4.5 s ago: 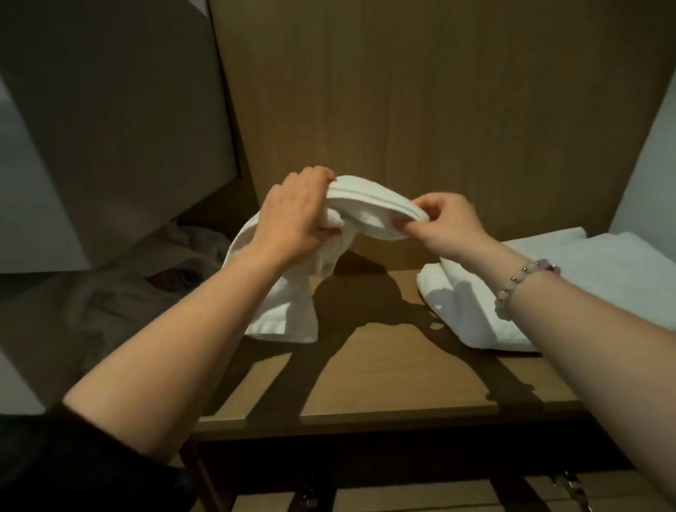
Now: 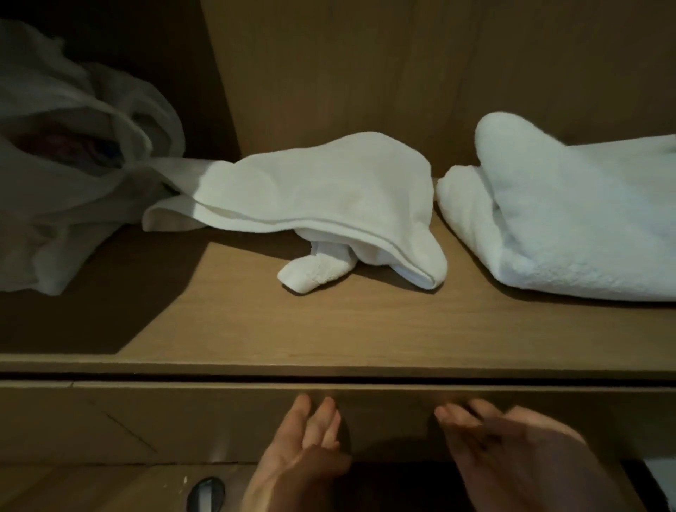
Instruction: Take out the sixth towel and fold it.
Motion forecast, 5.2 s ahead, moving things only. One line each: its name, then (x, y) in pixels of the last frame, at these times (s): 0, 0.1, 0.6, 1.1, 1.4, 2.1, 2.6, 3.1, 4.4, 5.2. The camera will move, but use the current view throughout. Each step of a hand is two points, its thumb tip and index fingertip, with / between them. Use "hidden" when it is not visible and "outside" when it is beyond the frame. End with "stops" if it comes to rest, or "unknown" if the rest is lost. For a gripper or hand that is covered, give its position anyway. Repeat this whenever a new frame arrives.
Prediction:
white hand towel: (333, 206) (333, 206) (333, 206) (333, 206) (333, 206) (317, 203) (391, 141) outside hidden hidden

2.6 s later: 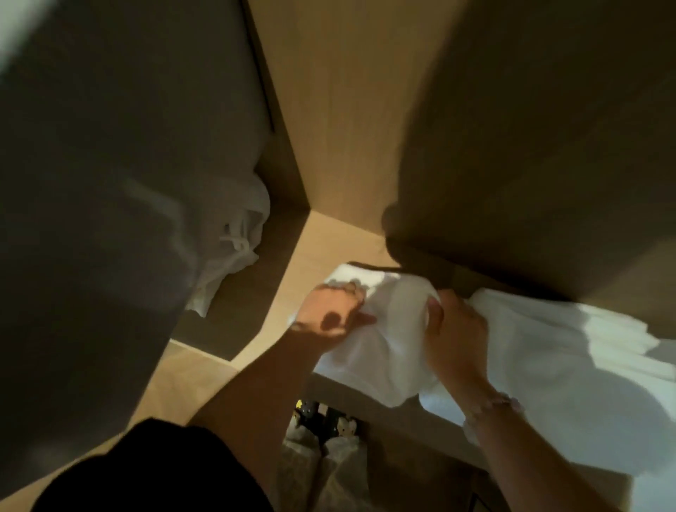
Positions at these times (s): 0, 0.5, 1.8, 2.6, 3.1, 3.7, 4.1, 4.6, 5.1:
white hand towel: (378, 333) (504, 214) hidden hidden hidden hidden hidden hidden hidden
right hand: (430, 297)/(425, 299) (417, 56)/(361, 37) unknown

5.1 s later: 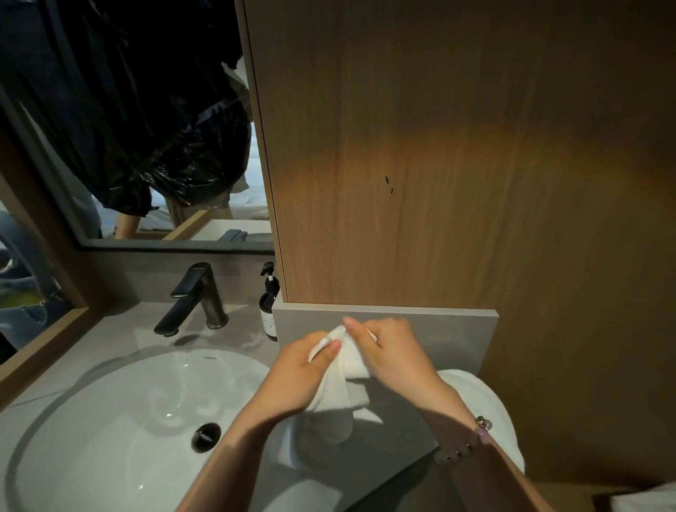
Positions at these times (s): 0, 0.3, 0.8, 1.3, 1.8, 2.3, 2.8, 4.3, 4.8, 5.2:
white hand towel: (343, 422) (346, 412) (347, 399) (349, 408) (350, 397) (349, 383) (355, 397) (358, 406) (360, 413) (372, 416)
left hand: (336, 335)/(345, 352) (307, 321)/(322, 330) (255, 318)/(270, 332) (339, 337)/(355, 311) (327, 337)/(330, 345) (273, 316)/(280, 325) (349, 357)/(344, 296) (307, 331)/(307, 320) (343, 334)/(347, 331) (359, 331)/(364, 326)
right hand: (341, 318)/(374, 354) (358, 336)/(373, 364) (377, 339)/(380, 358) (346, 324)/(348, 348) (361, 344)/(361, 360) (418, 334)/(448, 356) (373, 323)/(403, 344) (404, 322)/(389, 324) (365, 350)/(354, 339) (377, 345)/(367, 331)

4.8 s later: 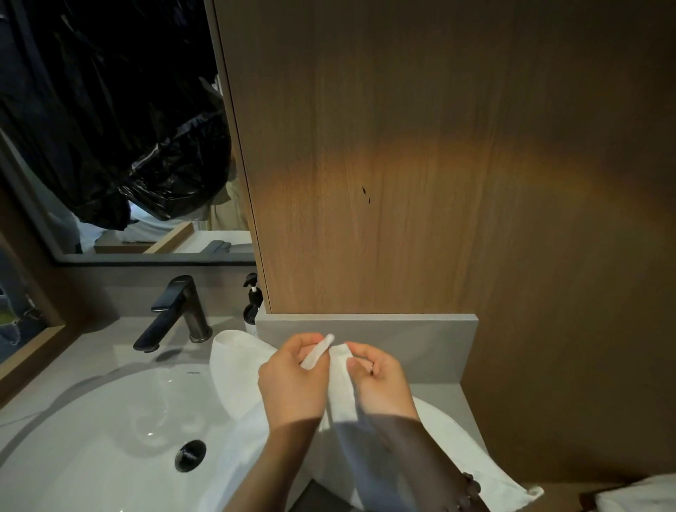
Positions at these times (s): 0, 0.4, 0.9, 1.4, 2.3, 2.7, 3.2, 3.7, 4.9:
white hand towel: (343, 422) (355, 425) (359, 419) (354, 417) (357, 414) (366, 414) (379, 418) (388, 413) (436, 387)
left hand: (325, 344)/(328, 340) (340, 340)/(346, 335) (335, 328)/(357, 319) (350, 321)/(371, 323) (367, 334)/(364, 340) (379, 326)/(378, 334) (384, 347)/(358, 363) (352, 344)/(342, 362) (314, 318)/(280, 344)
right hand: (348, 359)/(336, 348) (359, 353)/(349, 340) (363, 347)/(356, 331) (376, 335)/(374, 326) (399, 330)/(392, 307) (405, 312)/(404, 312) (431, 298)/(424, 298) (457, 295)/(452, 294) (577, 280)/(574, 276)

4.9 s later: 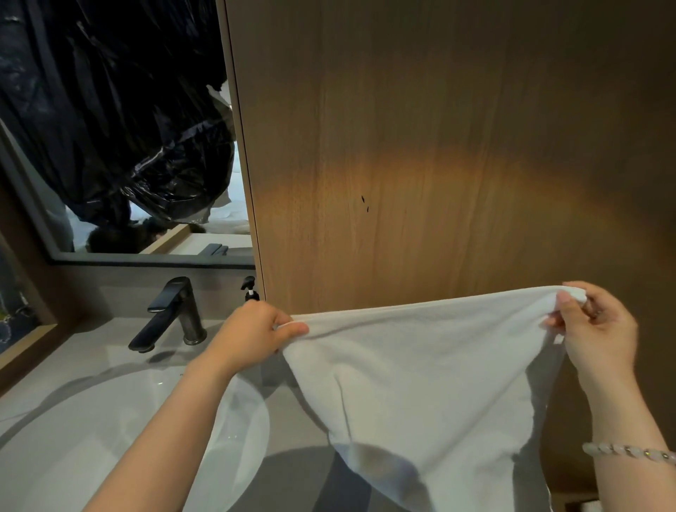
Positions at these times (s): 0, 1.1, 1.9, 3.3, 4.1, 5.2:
white hand towel: (428, 391) (503, 442) outside (373, 491) (385, 484) (395, 489)
left hand: (311, 321)/(277, 346) (382, 404)/(366, 423) outside (281, 382)/(269, 380) (270, 385)/(263, 397) (278, 459)/(280, 474)
right hand: (563, 291)/(560, 287) outside outside (459, 395)/(456, 394) (307, 417)/(304, 394) (298, 421)/(295, 394)

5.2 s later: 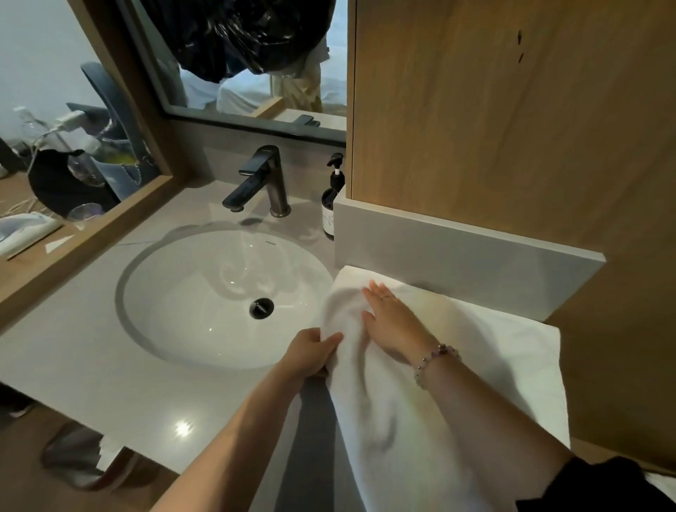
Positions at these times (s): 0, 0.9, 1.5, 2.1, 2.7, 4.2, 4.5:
white hand towel: (444, 391) (437, 393) (439, 399) (431, 401) (431, 423) (433, 428) (434, 435)
left hand: (340, 332)/(340, 344) (339, 380)/(323, 384) (322, 394)/(329, 382) (299, 395)/(283, 417) outside outside/(299, 482) outside/(323, 464)
right hand: (364, 307)/(365, 283) (359, 318)/(357, 292) (341, 335)/(342, 308) (335, 335)/(342, 306) (336, 387)/(331, 356) (349, 392)/(335, 358) (350, 392)/(335, 359)

